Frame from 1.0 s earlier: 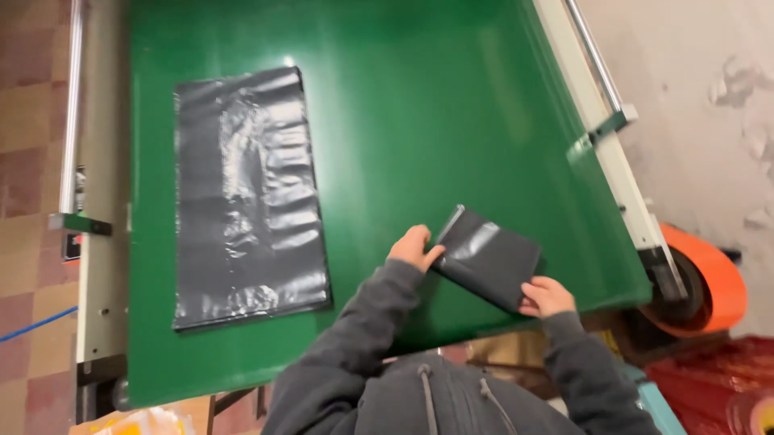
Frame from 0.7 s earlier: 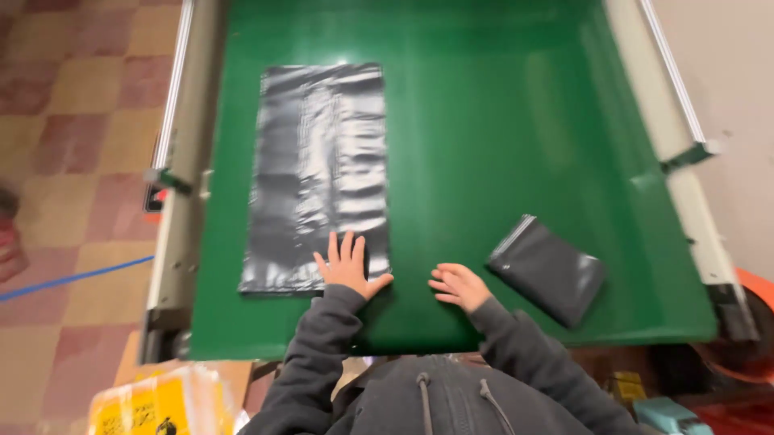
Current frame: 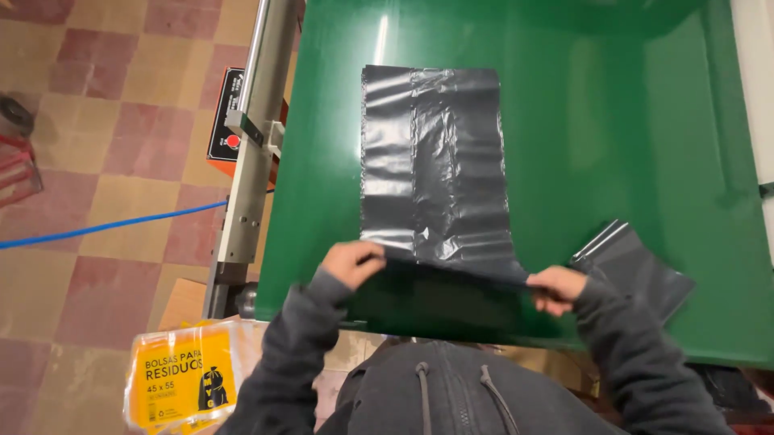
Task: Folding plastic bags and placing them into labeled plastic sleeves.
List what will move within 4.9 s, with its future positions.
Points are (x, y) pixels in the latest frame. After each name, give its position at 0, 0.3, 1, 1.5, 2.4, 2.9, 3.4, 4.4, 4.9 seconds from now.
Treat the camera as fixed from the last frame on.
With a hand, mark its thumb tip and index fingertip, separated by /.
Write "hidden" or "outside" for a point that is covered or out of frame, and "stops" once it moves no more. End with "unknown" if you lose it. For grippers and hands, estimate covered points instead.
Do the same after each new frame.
black plastic bags: (435, 181) (448, 156) (457, 153) (467, 177) (488, 228) (488, 239) (477, 239) (529, 284) (490, 287)
yellow labeled plastic sleeve: (184, 377) (184, 377) (184, 377) (184, 377) (184, 377) (184, 377) (219, 355) (418, 195) (409, 199)
left hand: (382, 263)/(381, 254) (388, 159)/(381, 153) (393, 158)/(378, 161) (391, 144)/(386, 140) (458, 244)/(458, 249) (465, 207)/(449, 204) (264, 354)/(260, 352) (449, 238)/(442, 229) (467, 237)/(457, 226)
right hand: (528, 278)/(541, 305) (515, 120)/(522, 110) (501, 102)/(504, 82) (504, 212)/(511, 196) (477, 295)/(462, 275) (525, 234)/(552, 211) (495, 224)/(501, 216) (555, 279)/(544, 259) (505, 293)/(507, 274)

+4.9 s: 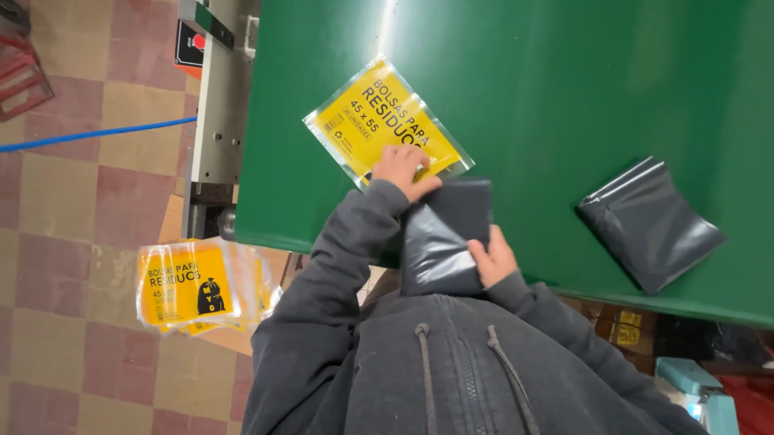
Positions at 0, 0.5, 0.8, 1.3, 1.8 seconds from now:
black plastic bags: (445, 237) (426, 263) (437, 263) hidden hidden
yellow labeled plastic sleeve: (386, 132) (407, 157) (422, 165) (417, 207) (370, 150)
left hand: (434, 180)/(426, 167) (383, 221)/(373, 208) (387, 223)/(378, 217) (389, 281)/(384, 276) (268, 269)/(253, 271)
right hand: (470, 242)/(477, 222) (453, 210)/(458, 213) (473, 209)/(472, 213) (493, 249)/(495, 253) (463, 139)/(475, 154)

